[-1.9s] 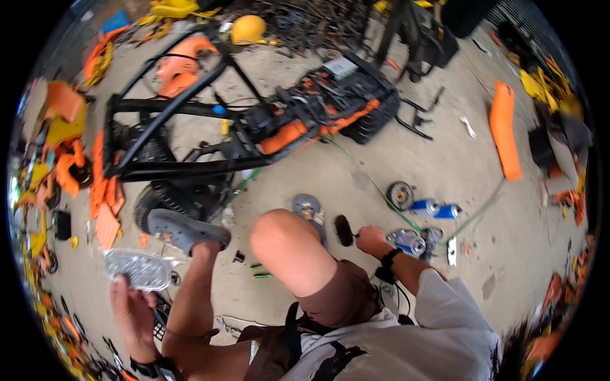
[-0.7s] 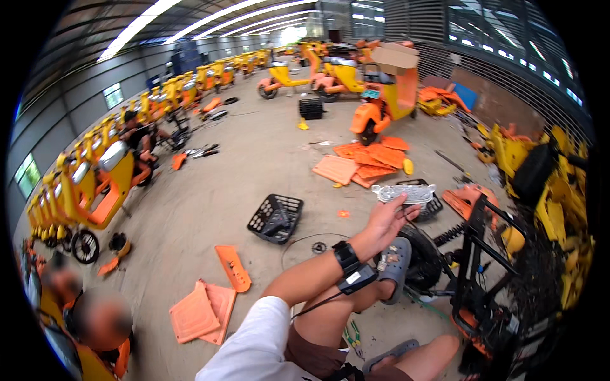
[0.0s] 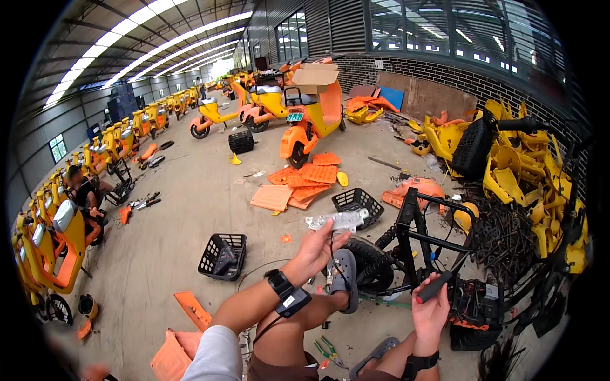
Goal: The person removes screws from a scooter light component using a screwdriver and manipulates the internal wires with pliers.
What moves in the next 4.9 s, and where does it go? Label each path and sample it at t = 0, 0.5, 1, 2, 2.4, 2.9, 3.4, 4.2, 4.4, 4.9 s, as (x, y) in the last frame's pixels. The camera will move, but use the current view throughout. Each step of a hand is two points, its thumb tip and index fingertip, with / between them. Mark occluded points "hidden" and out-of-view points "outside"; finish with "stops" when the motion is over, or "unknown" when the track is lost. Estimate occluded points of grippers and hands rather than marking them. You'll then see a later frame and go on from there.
clear oval scooter light with black wire: (337, 221) (372, 250) (368, 257) (358, 267) (361, 268) (362, 277) (358, 277) (357, 278) (354, 277) (349, 277)
screwdriver with black and red handle: (439, 281) (398, 292) (382, 301) (379, 302) (387, 303) (393, 305) (389, 305) (388, 306) (385, 304) (381, 304)
left hand: (331, 222)/(340, 222) (365, 259)/(367, 256) (365, 267)/(369, 242) (354, 276)/(359, 264) (360, 282)/(361, 272) (358, 291)/(355, 283) (356, 290)/(350, 285) (355, 291)/(349, 284) (351, 290)/(350, 283) (347, 289)/(346, 280)
right hand: (447, 284)/(440, 276) (404, 306)/(399, 297) (384, 317)/(394, 304) (388, 321)/(398, 309) (408, 315)/(414, 305) (416, 315)/(428, 304) (408, 320)/(429, 304) (405, 317)/(423, 303) (402, 317)/(426, 301) (397, 317)/(415, 303)

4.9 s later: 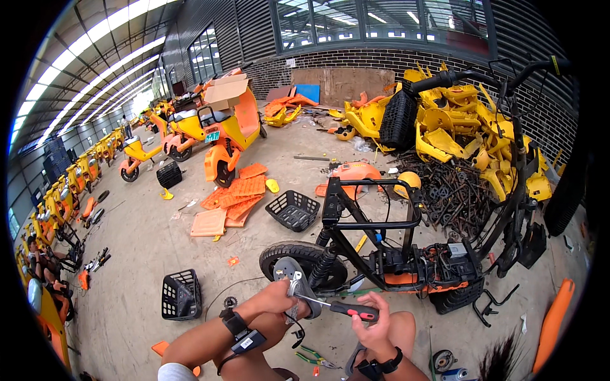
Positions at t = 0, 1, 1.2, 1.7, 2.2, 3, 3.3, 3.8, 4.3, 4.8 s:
clear oval scooter light with black wire: (294, 285) (298, 280) (293, 277) (297, 276) (283, 255) (332, 294) (338, 287) (335, 292) (329, 331) (334, 308)
screwdriver with black and red handle: (333, 306) (337, 305) (332, 304) (339, 303) (361, 272) (384, 296) (386, 294) (384, 299) (367, 306) (383, 297)
left hand: (295, 299)/(292, 288) (297, 295)/(292, 289) (293, 290)/(289, 282) (301, 287)/(303, 276) (277, 256)/(279, 251) (327, 300)/(331, 297) (325, 307)/(328, 305) (320, 320)/(324, 314) (320, 323)/(325, 314) (319, 312)/(332, 301)
right hand: (355, 314)/(369, 294) (355, 314)/(367, 296) (348, 318)/(361, 298) (358, 316)/(370, 301) (385, 289)/(380, 278) (358, 302)/(348, 296) (364, 300)/(353, 294) (354, 302)/(353, 296) (348, 327)/(343, 320) (360, 310)/(350, 304)

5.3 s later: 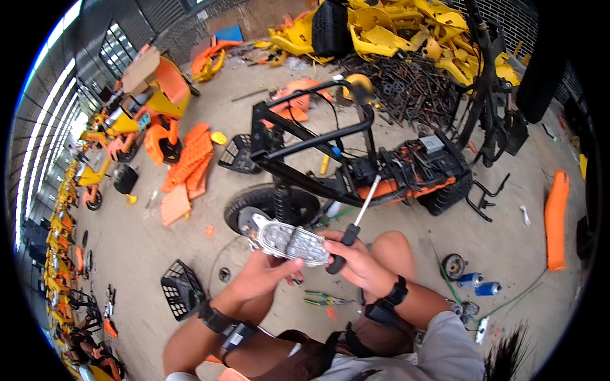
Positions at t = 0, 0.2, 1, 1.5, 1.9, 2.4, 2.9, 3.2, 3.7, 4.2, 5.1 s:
clear oval scooter light with black wire: (293, 243) (296, 248) (308, 248) (311, 247) (309, 249) stops
screwdriver with black and red handle: (355, 226) (358, 225) (367, 219) (369, 218) (371, 220) (370, 226) stops
left hand: (302, 264)/(305, 249) (298, 265)/(300, 251) (256, 234)/(261, 236) (280, 252)/(285, 236) (284, 256)/(290, 242) stops
right hand: (327, 244)/(315, 236) (329, 242)/(321, 234) (340, 231)/(336, 226) (341, 230)/(338, 224) (339, 236)/(337, 226) (332, 245)/(334, 234) (336, 240)/(336, 230) stops

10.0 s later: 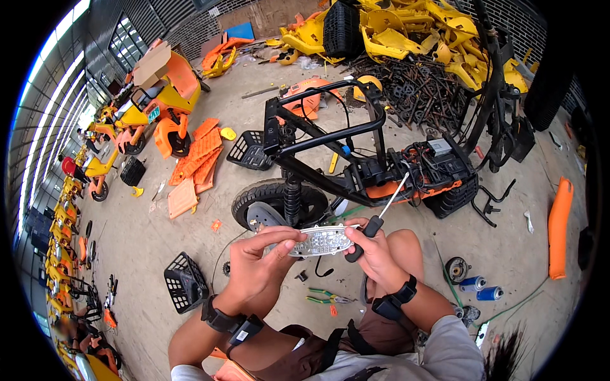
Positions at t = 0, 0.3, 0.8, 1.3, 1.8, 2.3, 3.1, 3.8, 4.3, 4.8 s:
clear oval scooter light with black wire: (316, 241) (318, 241) (318, 245) (315, 247) (315, 249) (316, 251) (315, 251) (317, 260) stops
screwdriver with black and red handle: (379, 217) (378, 218) (377, 218) (377, 218) (377, 220) (374, 221) (373, 220) (371, 233) stops
left hand: (292, 243)/(299, 237) (279, 236)/(293, 237) (290, 240)/(300, 232) (287, 255)/(301, 237) (289, 256)/(300, 241) (286, 260)/(297, 243) (285, 261)/(296, 243) (289, 265)/(299, 250) stops
right hand: (349, 230)/(346, 223) (349, 231)/(347, 224) (347, 232)/(344, 225) (345, 234)/(342, 227) (344, 235)/(341, 229) (341, 237)/(339, 230) (341, 237)/(339, 232) (343, 248)/(339, 244) stops

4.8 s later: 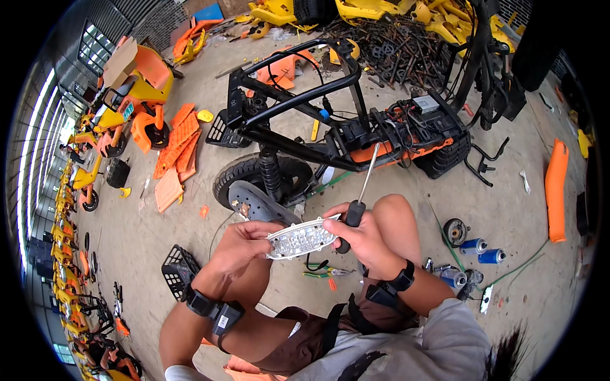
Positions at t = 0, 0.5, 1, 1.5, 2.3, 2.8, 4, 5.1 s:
clear oval scooter light with black wire: (300, 239) (301, 239) (302, 240) (302, 240) (303, 240) (303, 240) (307, 239) (307, 226)
left hand: (272, 247)/(281, 231) (270, 247)/(279, 231) (271, 247)/(280, 230) (271, 246)/(281, 231) (271, 246)/(281, 231) (271, 247)/(282, 231) (276, 249)/(287, 230) (276, 231)/(277, 227)
right hand: (327, 222)/(324, 218) (327, 222)/(323, 219) (326, 223)/(324, 218) (327, 224)/(324, 218) (329, 223)/(325, 218) (329, 224)/(326, 218) (333, 222)/(332, 217) (341, 212)/(340, 205)

